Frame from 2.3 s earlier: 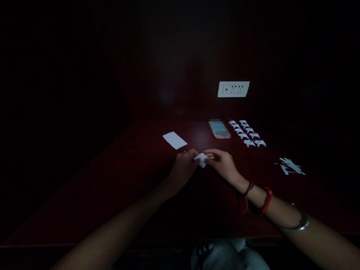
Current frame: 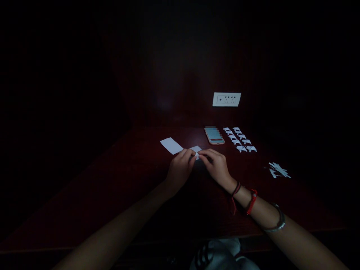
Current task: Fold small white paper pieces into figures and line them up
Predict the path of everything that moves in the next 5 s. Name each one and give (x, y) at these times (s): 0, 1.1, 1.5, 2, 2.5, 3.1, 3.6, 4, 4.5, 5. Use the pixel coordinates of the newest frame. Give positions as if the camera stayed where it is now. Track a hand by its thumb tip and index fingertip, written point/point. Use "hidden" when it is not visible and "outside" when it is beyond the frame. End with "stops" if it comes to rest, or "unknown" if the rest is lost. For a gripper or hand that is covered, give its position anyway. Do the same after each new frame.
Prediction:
small folded white paper: (196, 152) (197, 151) (198, 157) (199, 160) (201, 167) (203, 170) stops
left hand: (195, 157)/(196, 157) (195, 157)/(195, 156) (196, 157)/(197, 158) (198, 159)/(195, 153) (201, 171)/(201, 164) (197, 173)/(202, 173) (194, 176)/(202, 173) (195, 177)/(202, 172) (193, 175)/(202, 172) (192, 174)/(201, 171)
right hand: (202, 156)/(197, 155) (202, 157)/(199, 155) (202, 156)/(198, 157) (204, 155)/(202, 157) (204, 162)/(203, 161) (205, 175)/(200, 167) (205, 174)/(201, 159) (206, 177)/(202, 169) (206, 177)/(200, 170) (206, 176)/(201, 167)

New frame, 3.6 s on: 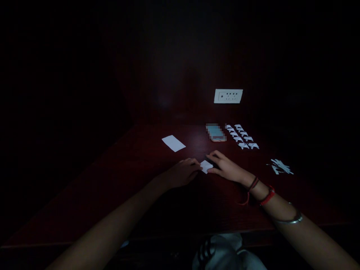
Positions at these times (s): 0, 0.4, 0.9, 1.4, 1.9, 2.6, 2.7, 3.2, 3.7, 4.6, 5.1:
left hand: (198, 173)/(205, 170) (198, 174)/(206, 170) (196, 172)/(205, 169) (195, 171)/(204, 168) (194, 171)/(205, 169) (193, 170)/(203, 170) (193, 170)/(204, 169) (192, 171)/(203, 171) (194, 171)/(204, 172) (189, 173)/(206, 172) (189, 173)/(206, 172)
right hand: (209, 171)/(204, 157) (210, 174)/(205, 166) (209, 175)/(204, 168) (210, 173)/(204, 165) (212, 171)/(205, 168) (213, 170)/(205, 169) (213, 171)/(203, 167) (214, 168)/(207, 167) (211, 167)/(208, 168) (210, 168)/(210, 168) (211, 171)/(209, 173)

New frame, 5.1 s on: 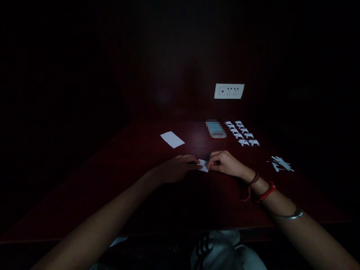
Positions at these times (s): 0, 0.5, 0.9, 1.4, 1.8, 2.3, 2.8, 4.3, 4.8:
left hand: (187, 169)/(204, 168) (192, 170)/(204, 167) (192, 172)/(204, 167) (190, 172)/(205, 167) (191, 172)/(205, 167) (193, 171)/(204, 166) (199, 175)/(203, 171) (198, 173)/(206, 168) (194, 172)/(207, 167)
right hand: (209, 167)/(207, 169) (210, 169)/(206, 172) (212, 170)/(207, 173) (211, 168)/(207, 171) (212, 169)/(205, 170) (217, 166)/(210, 167) (210, 168)/(206, 167) (208, 160)/(211, 162) (213, 165)/(206, 165)

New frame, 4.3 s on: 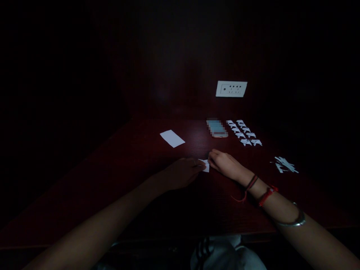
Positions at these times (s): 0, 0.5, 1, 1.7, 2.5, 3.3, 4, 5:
left hand: (199, 174)/(208, 169) (195, 173)/(208, 168) (190, 173)/(207, 168) stops
right hand: (210, 161)/(212, 162) (215, 165)/(208, 166) (215, 168)/(208, 168) (218, 163)/(204, 162) (211, 163)/(207, 162) (211, 163)/(209, 165) (210, 169)/(206, 172) (209, 169)/(205, 171)

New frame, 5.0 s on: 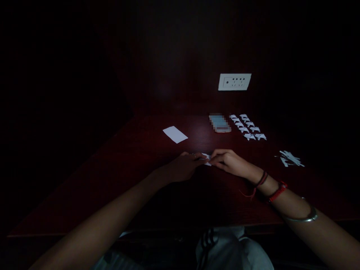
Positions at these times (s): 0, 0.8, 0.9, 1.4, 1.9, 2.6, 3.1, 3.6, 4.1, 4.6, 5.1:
left hand: (193, 167)/(210, 161) (193, 166)/(211, 162) (193, 167)/(210, 162) (192, 166)/(210, 161) (201, 162)/(198, 161) (199, 160)/(198, 158) (201, 159)/(200, 158) (202, 159)/(203, 158) (201, 163)/(207, 162) (198, 166)/(208, 165) (195, 168)/(207, 165)

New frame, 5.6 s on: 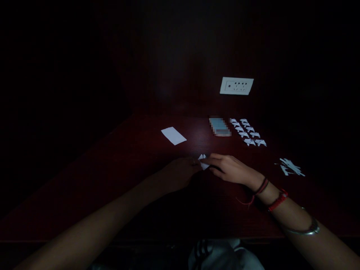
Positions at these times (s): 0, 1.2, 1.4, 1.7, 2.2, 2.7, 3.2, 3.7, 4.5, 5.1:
right hand: (214, 169)/(201, 162) (213, 170)/(203, 166) (213, 170)/(203, 167) (213, 170)/(203, 167) (211, 170)/(205, 166) (212, 170)/(206, 168) (214, 168)/(211, 170) (214, 164)/(213, 167) stops

